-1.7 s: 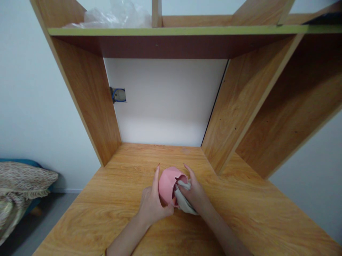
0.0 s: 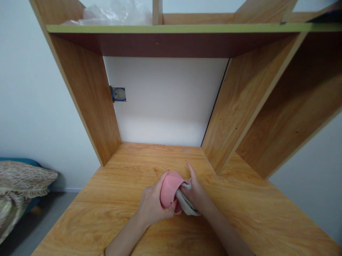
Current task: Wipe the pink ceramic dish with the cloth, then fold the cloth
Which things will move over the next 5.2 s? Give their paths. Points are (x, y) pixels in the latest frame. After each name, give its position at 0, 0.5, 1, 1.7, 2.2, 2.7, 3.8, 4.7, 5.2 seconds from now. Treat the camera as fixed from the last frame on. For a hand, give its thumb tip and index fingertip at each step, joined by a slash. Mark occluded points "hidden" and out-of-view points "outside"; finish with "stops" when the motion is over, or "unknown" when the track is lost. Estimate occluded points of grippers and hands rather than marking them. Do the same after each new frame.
pink ceramic dish: (173, 191) (175, 178) (174, 179) (171, 190) (172, 182) (174, 178) (172, 186) (174, 179) (173, 184)
right hand: (180, 185)/(187, 164) (185, 177)/(193, 162) (182, 178)/(191, 163) (179, 184)/(185, 164) (183, 180)/(188, 164) (182, 180)/(188, 165) (182, 184)/(184, 166) (179, 180)/(188, 165) (182, 180)/(191, 163)

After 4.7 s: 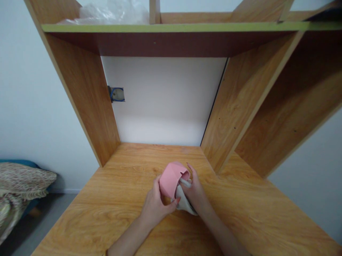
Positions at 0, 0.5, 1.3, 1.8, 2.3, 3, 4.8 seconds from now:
left hand: (176, 199)/(165, 176) (176, 200)/(165, 175) (172, 192)/(160, 169) (177, 197)/(165, 177) (175, 199)/(164, 176) (172, 193)/(161, 171) (173, 195)/(162, 171)

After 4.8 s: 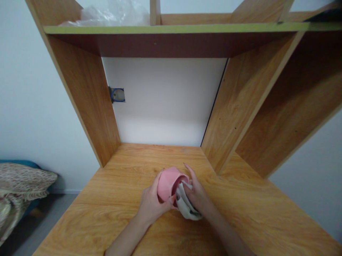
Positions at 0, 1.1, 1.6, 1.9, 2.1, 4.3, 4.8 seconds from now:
pink ceramic dish: (172, 185) (173, 184) (172, 184) (176, 176) (174, 179) (173, 182) (172, 186)
left hand: (174, 195)/(162, 172) (176, 198)/(165, 175) (172, 192)/(161, 171) (175, 193)/(158, 168) (178, 197)/(166, 178) stops

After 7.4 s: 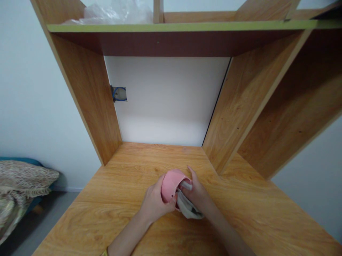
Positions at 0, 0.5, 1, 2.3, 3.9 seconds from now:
pink ceramic dish: (175, 186) (178, 177) (176, 179) (173, 186) (177, 181)
light grey cloth: (187, 203) (185, 196) (187, 200) (186, 207) (189, 210)
right hand: (181, 185)/(187, 167) (187, 176)/(195, 163) (182, 180)/(189, 164) (181, 185)/(184, 167) (179, 183)/(189, 165)

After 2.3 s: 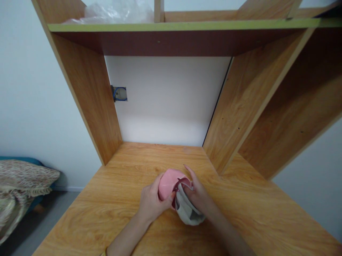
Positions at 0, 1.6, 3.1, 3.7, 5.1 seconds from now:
pink ceramic dish: (173, 186) (177, 181) (176, 183) (177, 181) (164, 171)
light grey cloth: (187, 207) (189, 210) hidden (189, 204) (179, 214)
left hand: (173, 193)/(166, 174) (177, 199)/(168, 178) (174, 197)/(166, 173) (179, 197)/(170, 178) (158, 173)/(159, 183)

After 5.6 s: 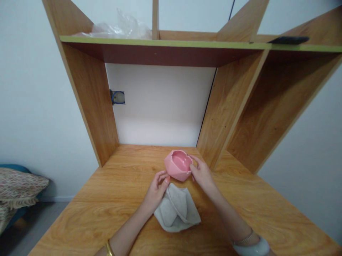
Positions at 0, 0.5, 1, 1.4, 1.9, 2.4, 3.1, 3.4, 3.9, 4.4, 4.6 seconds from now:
pink ceramic dish: (178, 165) (190, 166) (200, 168) stops
light grey cloth: (176, 209) (176, 209) (176, 209) (176, 209) (171, 207) (192, 202) (202, 205) (190, 205) (173, 201) (175, 198) (176, 198)
left hand: (168, 179)/(168, 174) (161, 178)/(160, 186) (163, 180)/(161, 196) (162, 181)/(161, 198) (165, 182)/(169, 201) (169, 194)/(175, 194) (164, 194)/(167, 191) (156, 192)/(158, 192) (147, 181)/(145, 179) (150, 185)/(150, 184) (149, 184)/(150, 183)

